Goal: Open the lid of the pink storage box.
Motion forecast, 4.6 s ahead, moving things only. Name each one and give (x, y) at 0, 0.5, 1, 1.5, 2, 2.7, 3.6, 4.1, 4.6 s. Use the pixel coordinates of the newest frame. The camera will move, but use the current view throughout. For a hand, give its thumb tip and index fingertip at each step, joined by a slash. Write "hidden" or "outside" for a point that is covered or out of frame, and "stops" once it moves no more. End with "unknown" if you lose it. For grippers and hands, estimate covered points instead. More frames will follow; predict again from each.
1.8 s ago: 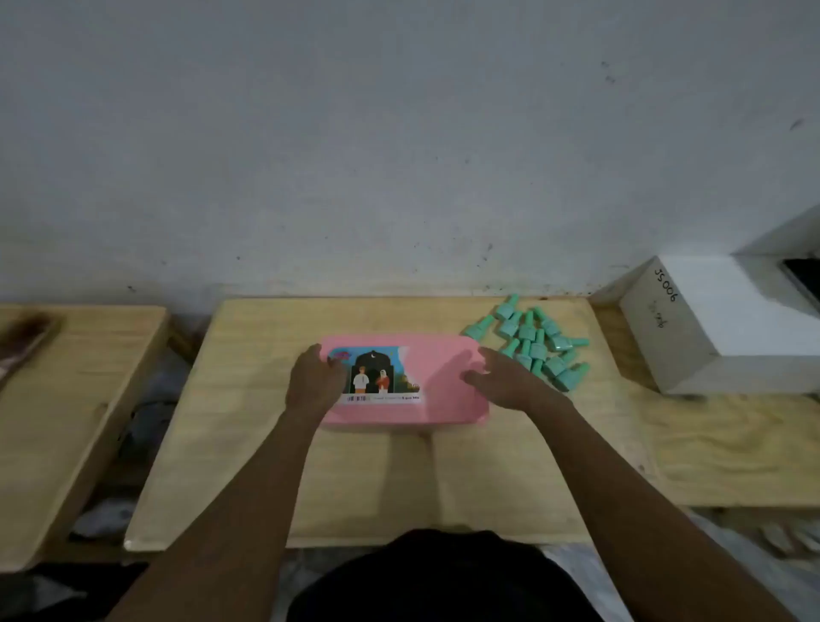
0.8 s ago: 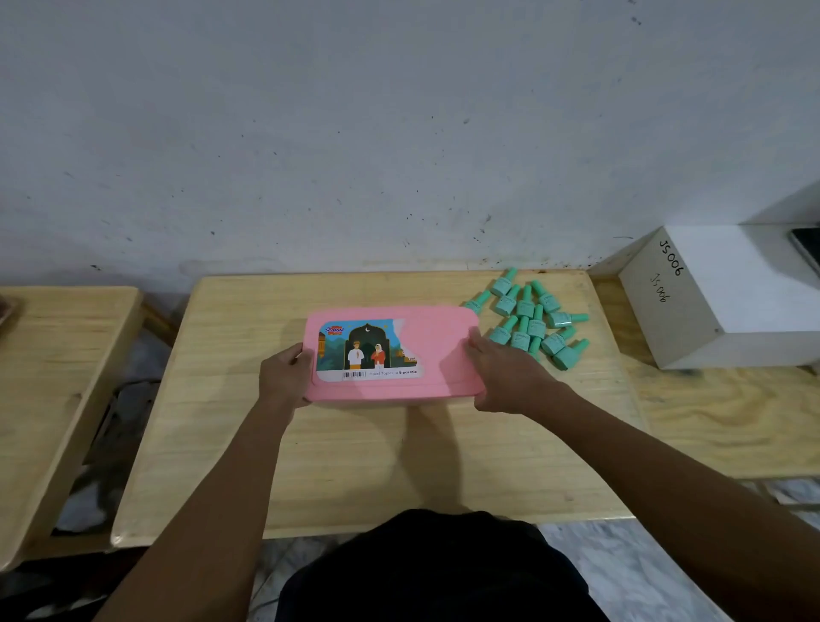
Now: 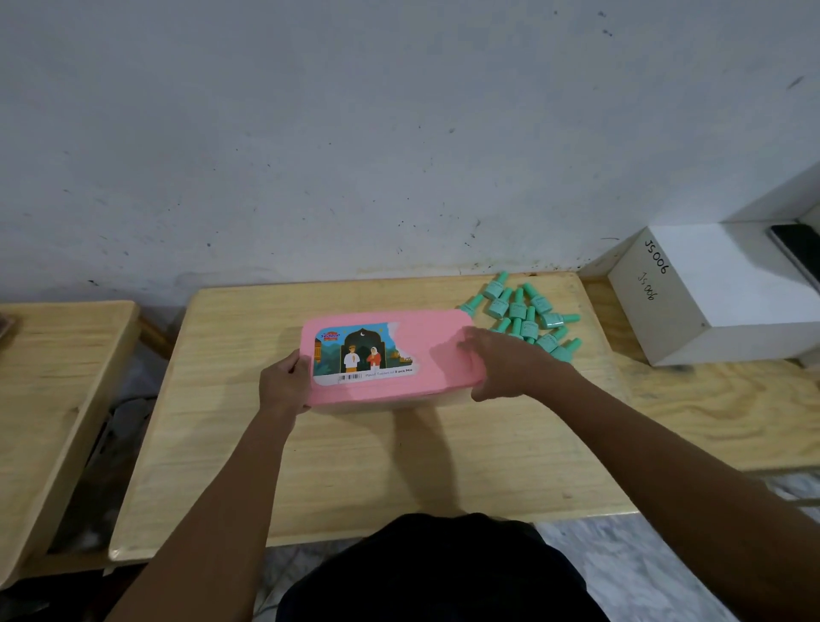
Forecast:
left hand: (306, 357)/(312, 348) (306, 358)/(318, 351) (307, 356)/(321, 355) (443, 407)/(433, 347) (437, 406)/(436, 349) (433, 404)/(431, 344) (429, 411)/(433, 351) (397, 339)/(372, 311) (340, 347)/(317, 347)
right hand: (472, 392)/(460, 337) (462, 352)/(476, 351) (468, 362)/(486, 368) (478, 347)/(482, 359) (465, 325)/(480, 338) (477, 332)/(473, 335) (454, 329)/(466, 330) (453, 331)/(473, 328) (451, 327)/(473, 322)

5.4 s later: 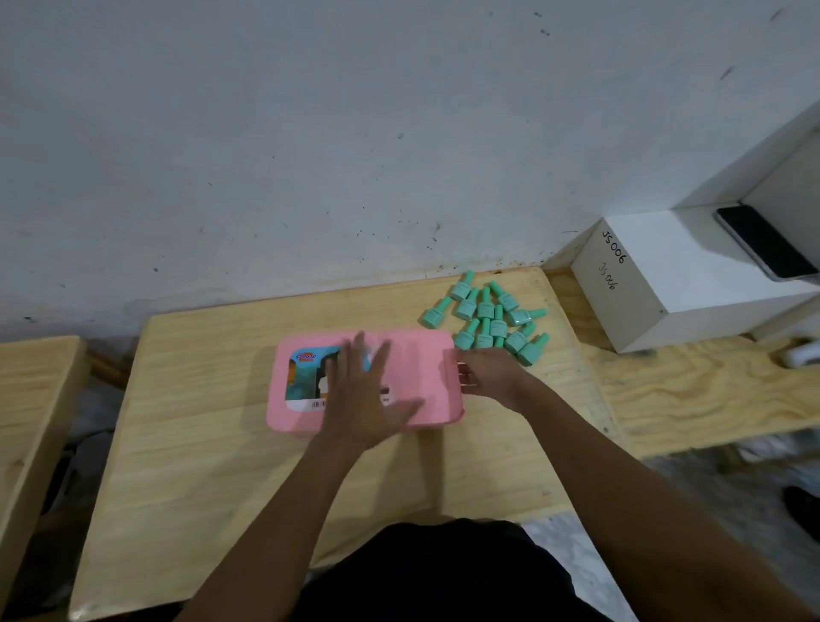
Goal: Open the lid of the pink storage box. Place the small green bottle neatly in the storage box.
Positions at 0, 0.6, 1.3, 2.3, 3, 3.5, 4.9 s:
pink box lid: (365, 380) (369, 380) (367, 359) (260, 295) (234, 433) (230, 438) (225, 424)
left hand: (422, 398)/(386, 338) (463, 419)/(451, 365) (455, 351)/(446, 343) (240, 225)/(245, 211) (205, 348)/(179, 334) (260, 400)/(230, 383) (274, 369)/(285, 393)
right hand: (452, 355)/(447, 359) (465, 387)/(450, 378) (453, 390)/(450, 382) (445, 358)/(438, 347) (441, 347)/(437, 334) (444, 345)/(439, 326) (343, 383)/(361, 367)

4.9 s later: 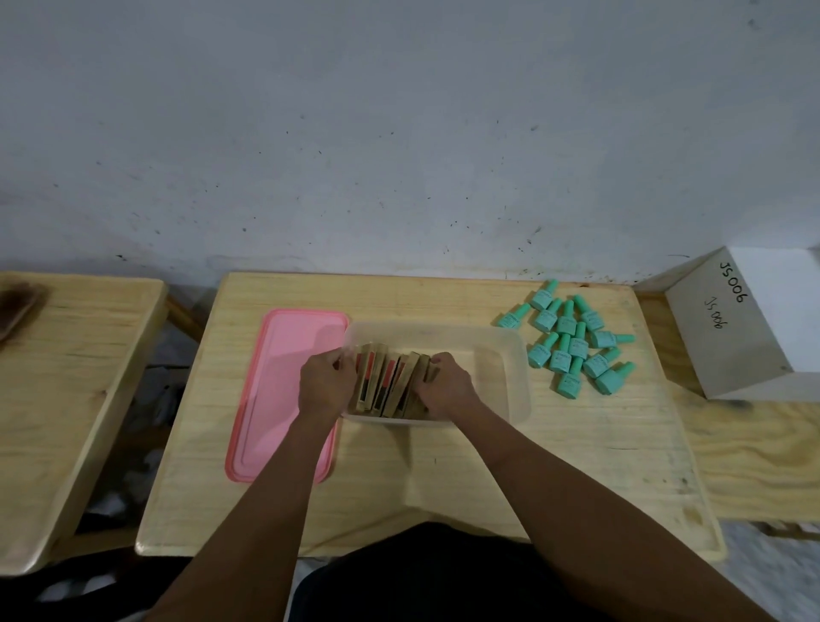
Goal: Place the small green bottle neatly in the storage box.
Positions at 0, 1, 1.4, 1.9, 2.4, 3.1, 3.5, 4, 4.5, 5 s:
small green bottle: (570, 381) (570, 381) (577, 378) (578, 371) (594, 369) (532, 347) (473, 342) (469, 352) stops
small green bottle: (612, 378) (612, 378) (612, 378) (612, 382) (624, 380) (587, 347) (518, 345) (499, 342) (497, 350) (497, 351)
left hand: (347, 351)/(355, 377) (566, 368)/(565, 366) (593, 389)/(568, 373) (596, 372)/(578, 370) (607, 368)/(603, 382) (539, 328)/(523, 327) (484, 332)/(473, 332) (476, 348)/(470, 341) (476, 352)/(473, 340) (481, 350)/(475, 336)
right hand: (411, 376)/(428, 362) (624, 390)/(615, 385) (634, 383)/(629, 382) (613, 366)/(620, 384) (635, 373)/(628, 382) (605, 325)/(590, 321) (527, 333)/(525, 322) (501, 339)/(502, 328) (506, 351)/(510, 341) (508, 348)/(512, 334)

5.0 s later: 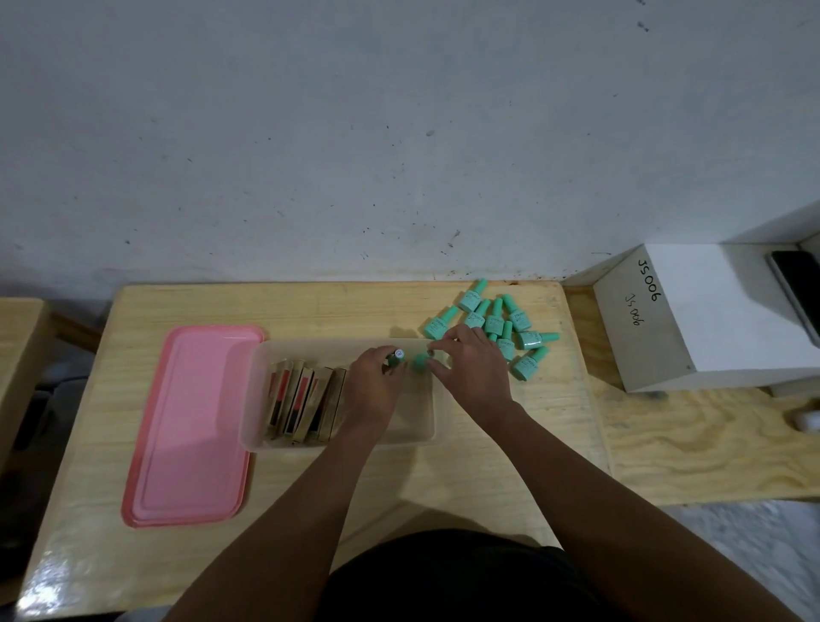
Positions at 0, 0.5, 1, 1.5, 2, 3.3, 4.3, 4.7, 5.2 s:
small green bottle: (506, 345) hidden hidden hidden hidden (487, 344) (388, 374) (396, 374) (404, 368)
small green bottle: (528, 365) (528, 365) (528, 365) (528, 365) (528, 365) (532, 372) (433, 363) (423, 369) (425, 372)
left hand: (403, 363)/(397, 347) (403, 360)/(397, 350) (406, 360)/(399, 350) (403, 364)/(399, 352) (404, 361)/(395, 356) (495, 345)/(479, 356) (390, 367)/(381, 370) (402, 379)/(392, 376) (407, 369)/(398, 365)
right hand: (429, 359)/(434, 344) (432, 354)/(432, 342) (429, 351)/(433, 342) (427, 357)/(431, 333) (435, 353)/(443, 330) (543, 358)/(540, 373) (436, 362)/(445, 351) (421, 369)/(436, 361) (428, 372)/(437, 361)

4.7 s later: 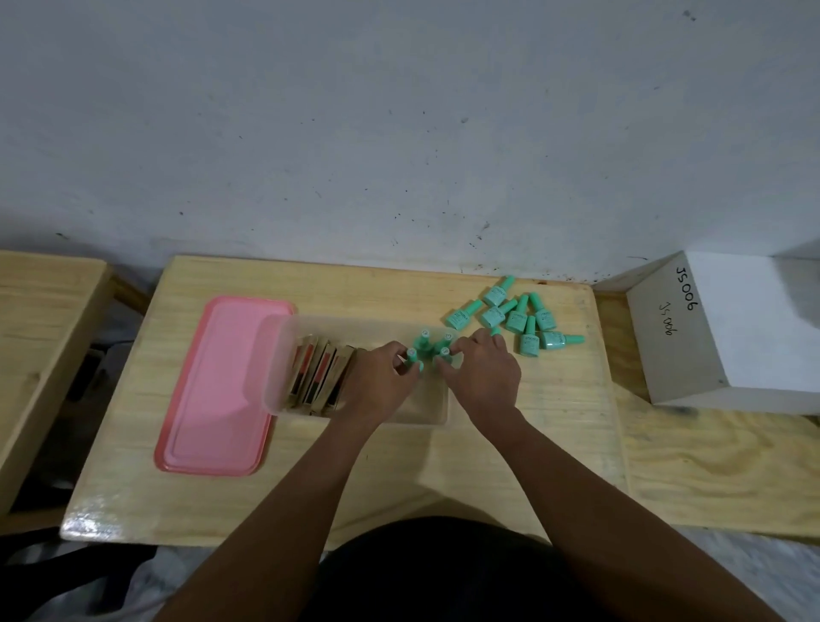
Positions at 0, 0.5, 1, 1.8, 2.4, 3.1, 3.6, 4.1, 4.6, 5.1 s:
small green bottle: (529, 341) (529, 341) (529, 341) (529, 341) (532, 339) (529, 330) (520, 340) (414, 347) (410, 371) (415, 367)
small green bottle: (557, 340) (557, 340) (557, 340) (557, 340) (560, 340) (572, 347) (555, 339) (462, 371) (441, 370) (439, 373)
left hand: (419, 362)/(410, 360) (426, 354)/(417, 350) (428, 356)/(422, 351) (436, 343)/(426, 335) (551, 338)/(529, 331) (541, 328)/(529, 341) (529, 318)/(518, 323) (417, 332)/(410, 340) (412, 363)/(406, 365) (426, 371)/(415, 368)
right hand: (439, 355)/(455, 350) (445, 358)/(455, 350) (447, 356)/(454, 349) (509, 341)/(510, 336) (576, 330)/(569, 358) (593, 335)/(582, 345) (581, 326)/(570, 332) (473, 356)/(480, 360) (442, 361)/(453, 359) (441, 368)/(455, 364)

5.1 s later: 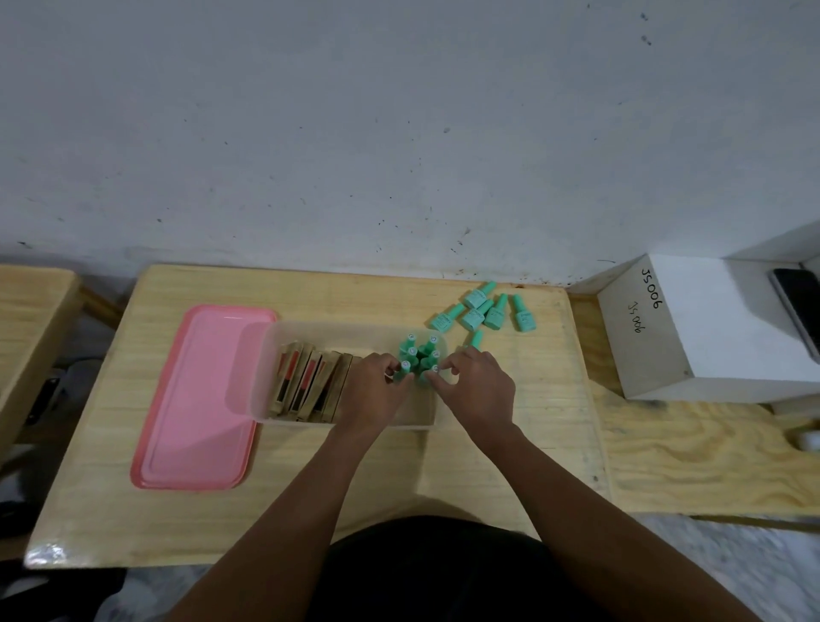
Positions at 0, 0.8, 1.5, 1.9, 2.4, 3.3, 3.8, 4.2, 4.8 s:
small green bottle: (475, 341) (475, 341) (475, 341) (475, 341) (472, 342) (462, 335) (395, 363) (395, 386) (405, 383)
small green bottle: (523, 317) (523, 317) (523, 317) (523, 317) (523, 317) (520, 337) (440, 389) (433, 385) (430, 386)
left hand: (413, 374)/(402, 372) (416, 370)/(407, 365) (419, 374)/(409, 362) (496, 324)/(489, 321) (483, 336)/(468, 334) (467, 314)/(464, 317) (399, 349)/(392, 348) (398, 380)/(390, 376) (415, 391)/(406, 388)
right hand: (428, 370)/(441, 366) (447, 376)/(453, 359) (514, 369)/(510, 360) (557, 346)/(551, 343) (538, 306)/(535, 300) (528, 325)/(529, 308) (441, 381)/(452, 371) (432, 385)/(439, 374) (434, 386)/(440, 374)

